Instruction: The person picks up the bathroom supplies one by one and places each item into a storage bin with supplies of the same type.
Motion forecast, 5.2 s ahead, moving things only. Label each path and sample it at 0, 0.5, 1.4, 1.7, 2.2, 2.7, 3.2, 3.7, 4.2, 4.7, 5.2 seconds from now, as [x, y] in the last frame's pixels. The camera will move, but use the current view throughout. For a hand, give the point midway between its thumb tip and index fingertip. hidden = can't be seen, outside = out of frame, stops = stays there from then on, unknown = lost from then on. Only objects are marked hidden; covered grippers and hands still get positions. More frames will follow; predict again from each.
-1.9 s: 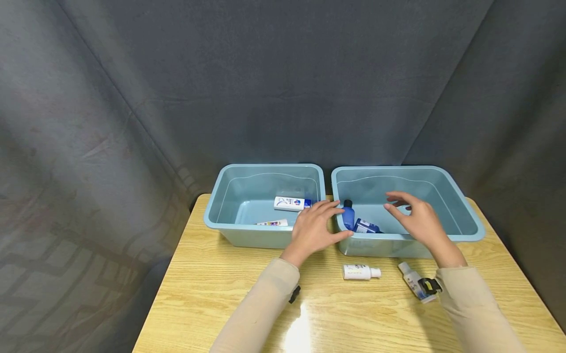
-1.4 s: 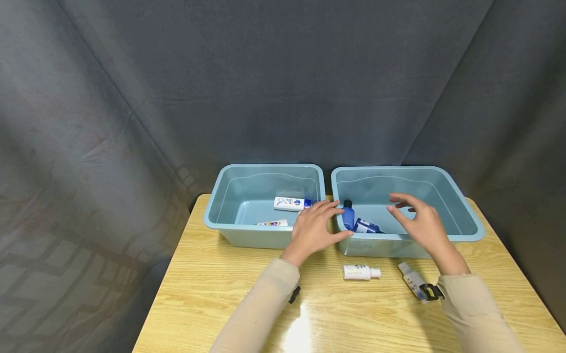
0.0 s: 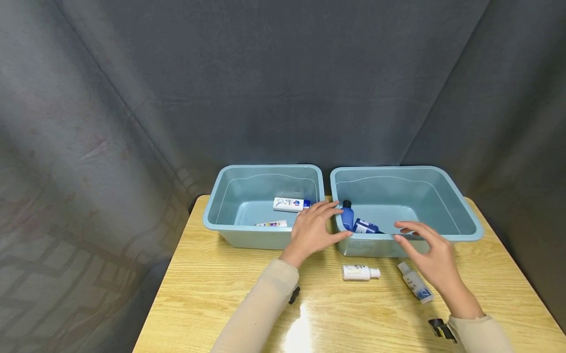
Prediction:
right hand: [402, 235] [399, 246] [389, 266] [385, 269] [380, 273] [377, 274] [373, 273] [369, 271] [365, 271] [362, 271] [361, 275]

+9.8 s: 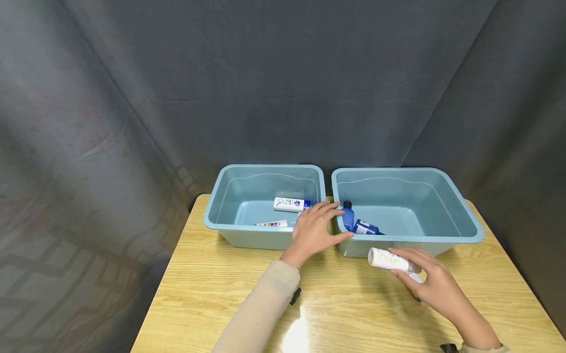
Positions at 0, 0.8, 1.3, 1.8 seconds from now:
small white bottle with pale label: [391, 261] [402, 247] [404, 238] [404, 231]
right hand: [397, 265] [407, 251] [408, 241] [408, 232]

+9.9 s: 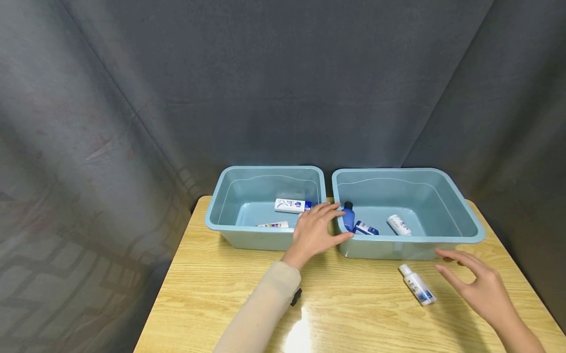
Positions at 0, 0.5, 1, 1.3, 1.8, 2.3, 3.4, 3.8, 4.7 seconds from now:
right hand: [444, 263] [441, 268] [438, 274] [437, 278] [433, 282] [430, 283] [422, 284] stops

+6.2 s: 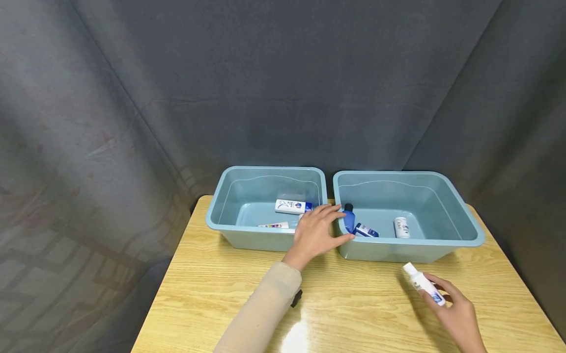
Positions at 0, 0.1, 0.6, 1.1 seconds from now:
small white bottle with blue label: [424, 284] [423, 284] [426, 284] [434, 279]
right hand: [429, 286] [429, 286] [431, 286] [440, 280]

